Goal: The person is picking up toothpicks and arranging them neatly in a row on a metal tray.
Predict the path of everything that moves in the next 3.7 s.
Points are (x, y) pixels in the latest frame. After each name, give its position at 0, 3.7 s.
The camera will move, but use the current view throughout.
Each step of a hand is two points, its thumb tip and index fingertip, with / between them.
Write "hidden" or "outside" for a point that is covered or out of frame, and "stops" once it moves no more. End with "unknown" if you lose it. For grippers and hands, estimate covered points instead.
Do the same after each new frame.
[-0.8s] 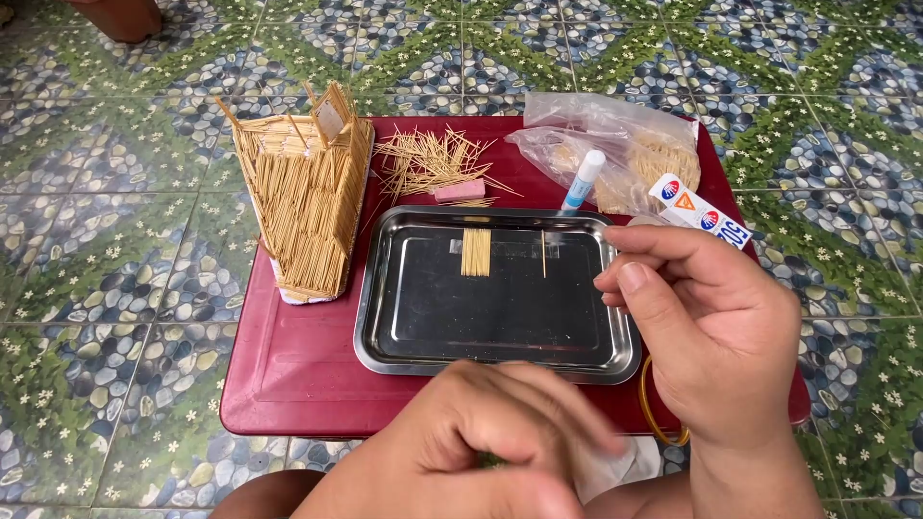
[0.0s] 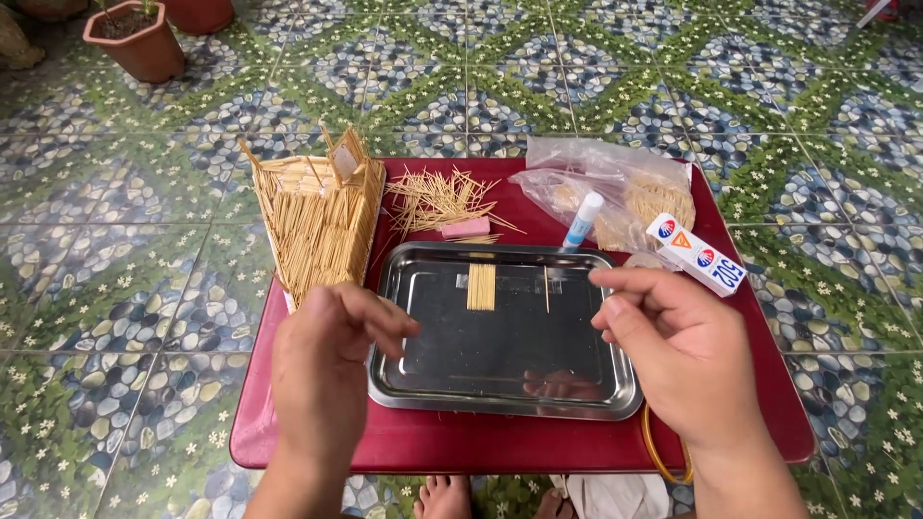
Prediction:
right hand: (612, 304)/(596, 279) (527, 364)/(506, 318)

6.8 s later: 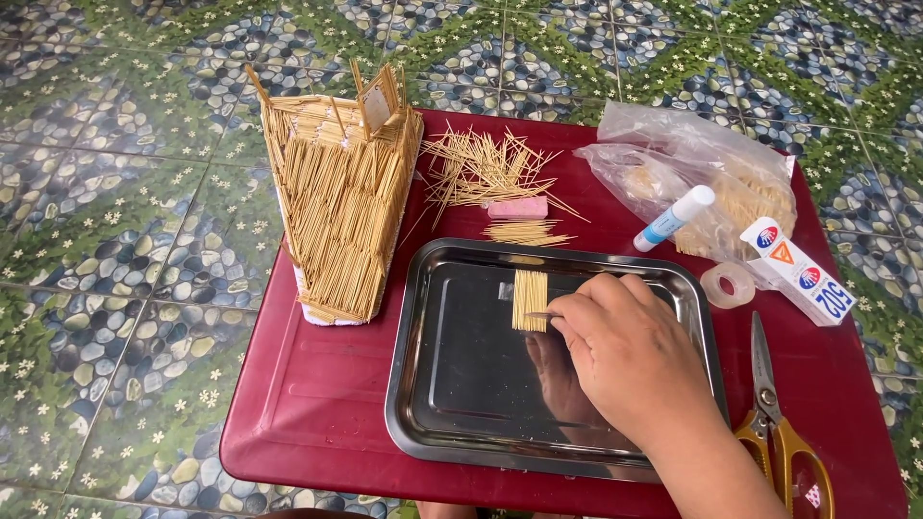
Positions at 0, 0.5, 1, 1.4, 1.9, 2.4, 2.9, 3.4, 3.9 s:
clear plastic protractor: (542, 316) (530, 319) (579, 310) (571, 321) (565, 325) (562, 322) (550, 314) (553, 315) (543, 315)
right hand: (563, 323)/(562, 317) (552, 330)/(547, 317) (601, 322)/(591, 307) (587, 334)/(578, 317) (579, 337)/(572, 322) (576, 336)/(569, 317) (566, 334)/(565, 318) (571, 334)/(566, 309) (563, 333)/(556, 316)

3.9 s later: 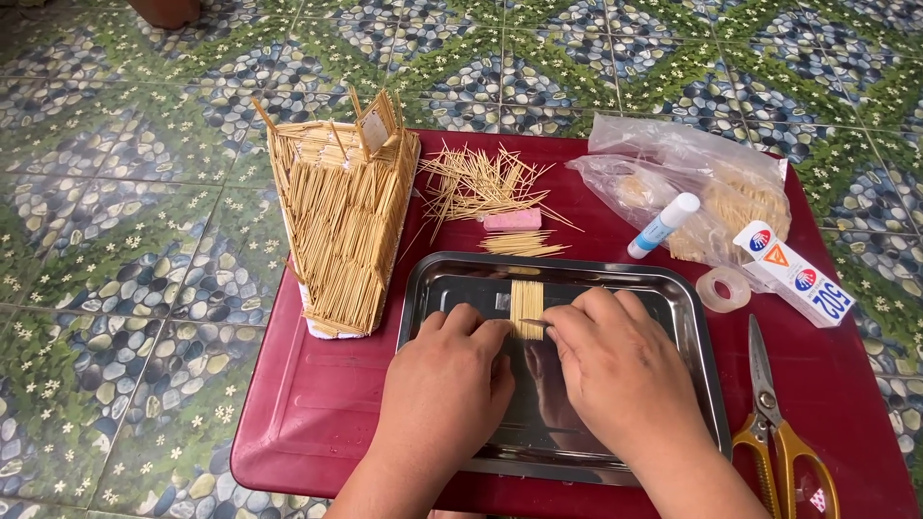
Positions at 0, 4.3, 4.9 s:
clear plastic protractor: (535, 321) (506, 314) (507, 313)
right hand: (559, 339)/(552, 322) (539, 317)/(534, 312) (540, 314)/(536, 308)

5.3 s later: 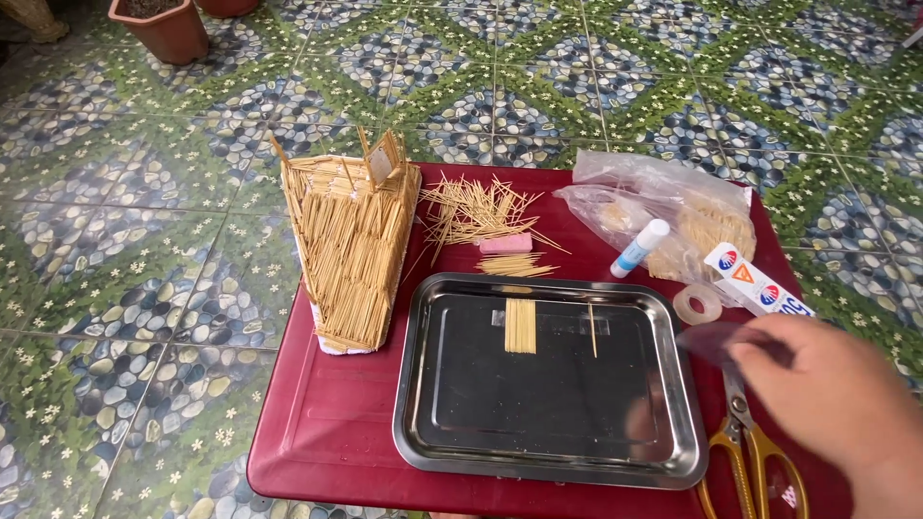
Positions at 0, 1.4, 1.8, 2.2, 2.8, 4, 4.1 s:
left hand: outside/(525, 517) (605, 474)/(605, 458) (441, 363)/(425, 338) (429, 382)/(400, 354) (385, 417)/(405, 396) (486, 278)/(491, 283) (483, 285)/(486, 289)
right hand: (743, 354)/(733, 358) (691, 342)/(677, 361) (703, 344)/(693, 352) (687, 353)/(687, 355) (683, 372)/(691, 355) (678, 378)/(682, 369) (676, 378)/(685, 368)

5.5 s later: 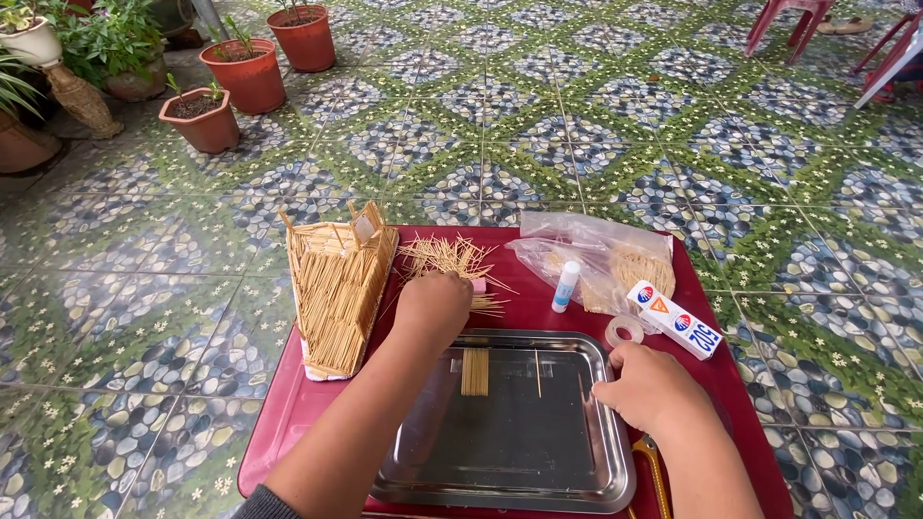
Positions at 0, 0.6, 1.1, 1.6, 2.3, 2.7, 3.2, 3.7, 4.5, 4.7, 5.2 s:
wooden toothpick: hidden (458, 335) (478, 362) (482, 386) (467, 397) (470, 405) (506, 380) (503, 383) (502, 383) (497, 390) (481, 397)
wooden toothpick: hidden (456, 338) hidden hidden hidden (466, 410) (455, 392) hidden hidden hidden hidden
left hand: (448, 303)/(455, 298) (453, 357)/(458, 369) (474, 382)/(468, 398) (466, 369)/(468, 374) (466, 367)/(471, 374) (475, 375)/(477, 387) (452, 358)/(456, 367) (428, 342)/(427, 378) (431, 374)/(426, 382) (443, 363)/(453, 384) (481, 391)/(475, 405)
right hand: (601, 390)/(608, 386) (570, 348)/(566, 339) (478, 364)/(472, 368) (473, 380)/(477, 400) (461, 394)/(462, 395) (486, 372)/(478, 363) (518, 355)/(509, 361) (513, 360)/(506, 368) (511, 360)/(504, 369) (506, 362)/(501, 372) (484, 377)/(481, 387)

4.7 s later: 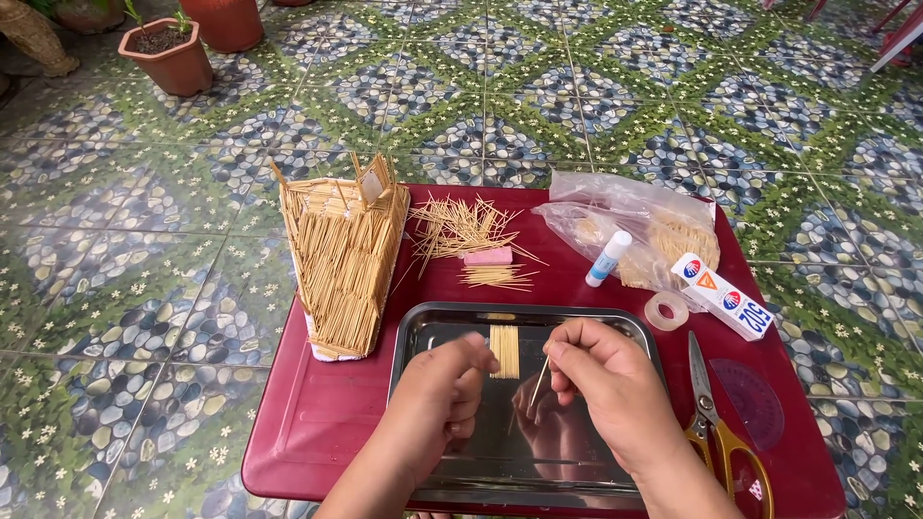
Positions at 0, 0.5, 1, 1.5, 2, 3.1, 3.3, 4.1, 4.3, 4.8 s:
wooden toothpick: (541, 378) (524, 387) (429, 322) (431, 321) (431, 320) (430, 319) (431, 317) (440, 321) (436, 320) (509, 386)
left hand: (480, 348)/(492, 372) (524, 381)/(517, 396) (428, 318)/(419, 328) (433, 317)/(422, 332) (431, 317)/(422, 329) (429, 317)/(425, 324) (429, 317)/(424, 325) (437, 317)/(433, 326) (435, 319)/(429, 327) (507, 370)/(504, 381)
right hand: (551, 347)/(545, 358) (527, 363)/(523, 375) (585, 367)/(588, 313) (578, 397)/(554, 355) (565, 433)/(527, 391) (558, 449)/(505, 412) (571, 407)/(549, 363) (603, 366)/(588, 327) (541, 454)/(509, 451) (504, 422)/(516, 316)

